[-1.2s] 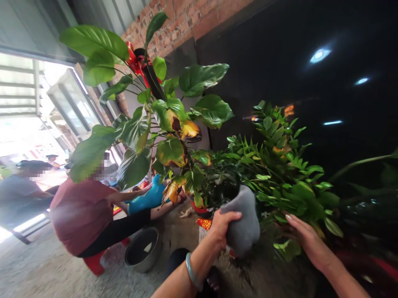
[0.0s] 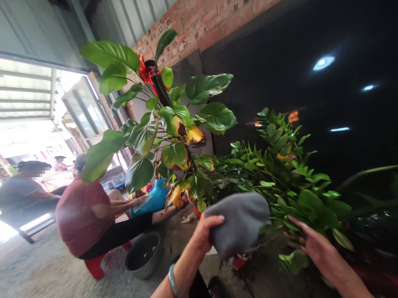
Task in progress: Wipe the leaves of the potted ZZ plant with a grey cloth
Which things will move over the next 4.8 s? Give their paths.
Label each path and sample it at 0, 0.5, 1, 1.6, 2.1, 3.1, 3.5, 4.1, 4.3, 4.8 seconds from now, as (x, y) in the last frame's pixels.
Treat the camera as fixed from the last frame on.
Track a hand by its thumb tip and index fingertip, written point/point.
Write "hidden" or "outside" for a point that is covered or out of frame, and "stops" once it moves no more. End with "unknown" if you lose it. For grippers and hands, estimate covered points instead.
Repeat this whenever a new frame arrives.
grey cloth: (238, 222) (242, 256) (219, 249) (203, 212) (208, 218) (218, 250) (224, 243) (238, 255) (228, 204) (239, 220)
left hand: (229, 227)/(229, 219) (225, 242)/(224, 234) (207, 231)/(213, 231) (194, 207)/(195, 203) (201, 209)/(201, 206) (207, 234)/(208, 229) (216, 233)/(218, 231) (228, 239)/(231, 237) (215, 202)/(216, 198) (222, 211)/(226, 207)
right hand: (298, 224)/(289, 219) (299, 224)/(292, 220) (300, 225)/(293, 220) (285, 212)/(281, 206) (286, 215)/(281, 210) (290, 221)/(284, 213) (288, 220)/(283, 212) (291, 224)/(286, 216) stops

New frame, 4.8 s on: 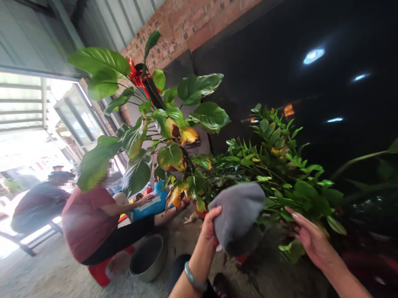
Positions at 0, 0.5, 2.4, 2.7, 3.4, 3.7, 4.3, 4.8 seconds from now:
grey cloth: (238, 217) (241, 224) (216, 225) (223, 215) (233, 205) (229, 200) (204, 192) (203, 218)
left hand: (222, 209)/(225, 205) (225, 216)/(228, 214) (214, 229)/(216, 229) (207, 215)/(209, 209) (225, 207)/(227, 206) (214, 198)/(217, 197) (192, 196)/(193, 192) (193, 212)/(196, 209)

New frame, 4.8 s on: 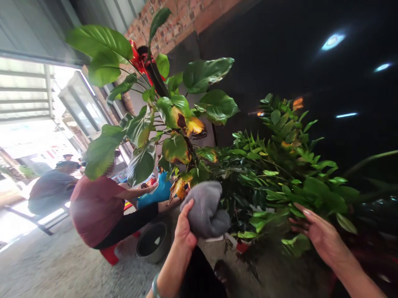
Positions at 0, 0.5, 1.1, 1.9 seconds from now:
grey cloth: (206, 209) (230, 244) (243, 214) (243, 209)
left hand: (196, 203)/(199, 200) (215, 222)/(220, 222) (229, 209)/(228, 206) (242, 207)/(238, 203)
right hand: (299, 213)/(297, 207) (304, 212)/(301, 209) (302, 212)/(298, 208) (293, 215)/(289, 210)

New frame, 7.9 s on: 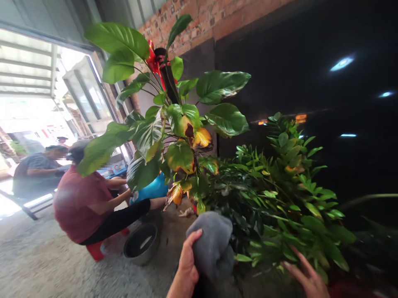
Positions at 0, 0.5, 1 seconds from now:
grey cloth: (212, 244) (226, 231) hidden
left hand: (202, 232)/(204, 233) (215, 221)/(215, 218) unknown

